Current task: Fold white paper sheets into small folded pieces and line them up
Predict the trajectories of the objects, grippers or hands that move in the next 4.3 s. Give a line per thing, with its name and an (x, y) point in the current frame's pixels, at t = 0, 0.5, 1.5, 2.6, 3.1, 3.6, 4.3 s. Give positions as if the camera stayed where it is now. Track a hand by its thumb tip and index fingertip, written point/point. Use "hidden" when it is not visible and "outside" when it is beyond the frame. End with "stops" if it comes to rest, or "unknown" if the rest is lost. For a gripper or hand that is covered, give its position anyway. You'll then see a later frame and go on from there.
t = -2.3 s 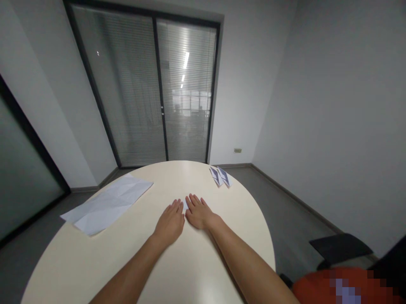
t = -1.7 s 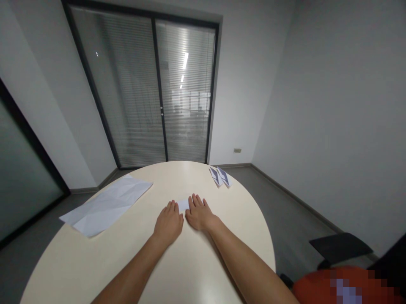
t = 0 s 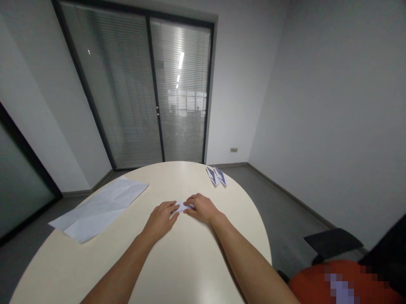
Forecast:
small folded white paper piece: (181, 207) (181, 205) (180, 204) (181, 199) (197, 176) (198, 180) (203, 174)
left hand: (178, 212)/(180, 206) (174, 209)/(180, 205) (171, 206)/(172, 208) (167, 208)/(165, 198) (173, 208)/(168, 194) (175, 209)/(174, 198) (176, 208)/(177, 201)
right hand: (185, 211)/(183, 204) (186, 202)/(186, 204) (193, 204)/(187, 203) (198, 201)/(192, 199) (208, 188)/(202, 182) (203, 196)/(201, 186) (199, 188)/(204, 180)

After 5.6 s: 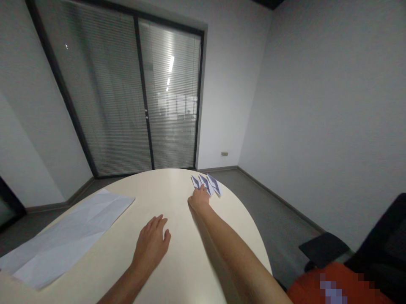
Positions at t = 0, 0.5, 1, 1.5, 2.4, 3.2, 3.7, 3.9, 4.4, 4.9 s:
creased white paper sheet: (71, 234) (71, 234) (71, 234) (66, 238) (159, 240) (168, 243) stops
left hand: (164, 230)/(166, 220) (164, 232)/(166, 222) (154, 232)/(156, 220) (115, 227)/(104, 221) (152, 238)/(149, 222) (158, 243)/(154, 224) (155, 243)/(154, 225) (149, 243)/(154, 225) (155, 244)/(155, 227) (161, 247)/(154, 227)
right hand: (192, 197)/(197, 190) (174, 220)/(178, 208) unknown

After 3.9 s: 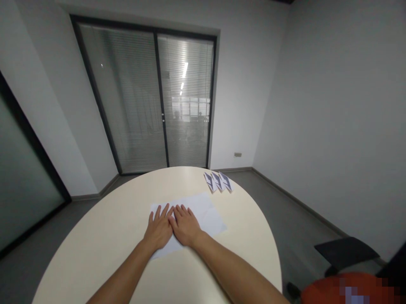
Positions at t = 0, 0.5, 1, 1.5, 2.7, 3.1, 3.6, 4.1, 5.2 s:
left hand: (171, 221)/(174, 208) (175, 221)/(175, 210) (180, 223)/(174, 208) (183, 232)/(179, 216) (180, 216)/(177, 205) (177, 216)/(176, 205) (178, 217)/(177, 206) (177, 216)/(176, 206) (176, 222)/(178, 211)
right hand: (170, 216)/(173, 207) (199, 219)/(204, 205) (198, 219)/(202, 205) (198, 219)/(204, 204) (188, 216)/(191, 204) (179, 211)/(180, 201) (195, 207)/(202, 197) (182, 223)/(187, 207) (195, 211)/(195, 202)

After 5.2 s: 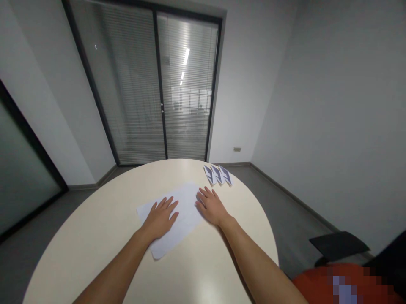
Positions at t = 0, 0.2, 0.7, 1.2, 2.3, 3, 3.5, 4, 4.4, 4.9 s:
creased white paper sheet: (180, 215) (173, 212) (182, 209) (183, 227) (184, 222) (181, 210) (181, 210) (181, 208) (181, 204) (181, 199)
left hand: (176, 214)/(178, 204) (170, 209)/(171, 201) (176, 213)/(176, 202) (174, 214)/(178, 203) (175, 211)/(173, 200) (176, 211)/(176, 200) (179, 216)/(180, 204) (179, 218)/(180, 205) (182, 224)/(184, 207) (179, 221)/(181, 206)
right hand: (196, 203)/(195, 195) (178, 218)/(180, 201) (185, 218)/(183, 202) (182, 229)/(179, 212) (181, 218)/(183, 200) (181, 225)/(181, 204) (183, 224)/(181, 204) (183, 220)/(181, 204) (185, 214)/(182, 201) (184, 226)/(180, 206)

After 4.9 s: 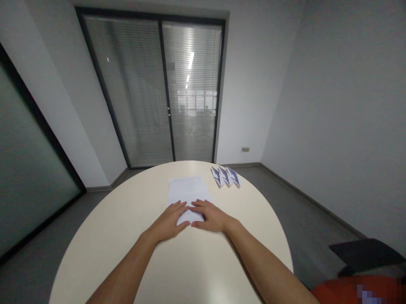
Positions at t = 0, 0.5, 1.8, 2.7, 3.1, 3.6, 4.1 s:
left hand: (188, 222)/(189, 207) (184, 224)/(186, 218) (178, 206)/(176, 206) (177, 204)/(177, 201) (180, 208)/(179, 200) (178, 210)/(175, 209) (177, 207)/(175, 203)
right hand: (193, 227)/(189, 208) (196, 228)/(193, 215) (209, 201)/(210, 202) (210, 201)/(215, 204) (212, 196)/(218, 201) (212, 209)/(212, 207) (212, 200)/(217, 205)

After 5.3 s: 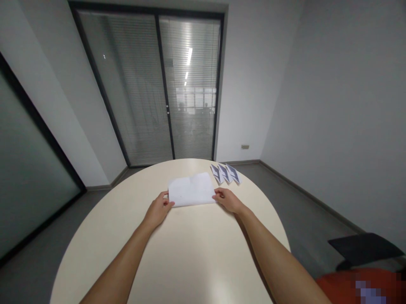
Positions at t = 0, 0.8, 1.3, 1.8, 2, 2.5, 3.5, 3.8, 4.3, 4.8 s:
creased white paper sheet: (192, 191) (192, 196) (193, 199) (194, 211) (196, 216) (195, 215) (190, 221) stops
left hand: (174, 202)/(172, 194) (172, 205)/(171, 194) (174, 209)/(180, 203) (187, 211)/(189, 197) (190, 214)/(192, 200) (187, 213)/(187, 200) (180, 206)/(177, 204) (180, 207)/(176, 205) (177, 207)/(176, 202) (176, 203)/(179, 204)
right hand: (212, 197)/(213, 196) (214, 198)/(212, 191) (214, 196)/(214, 189) (194, 211)/(192, 206) (190, 211)/(188, 198) (200, 203)/(200, 191) (196, 222)/(194, 202) (195, 223)/(194, 202) (194, 222)/(195, 199) (194, 214)/(193, 194)

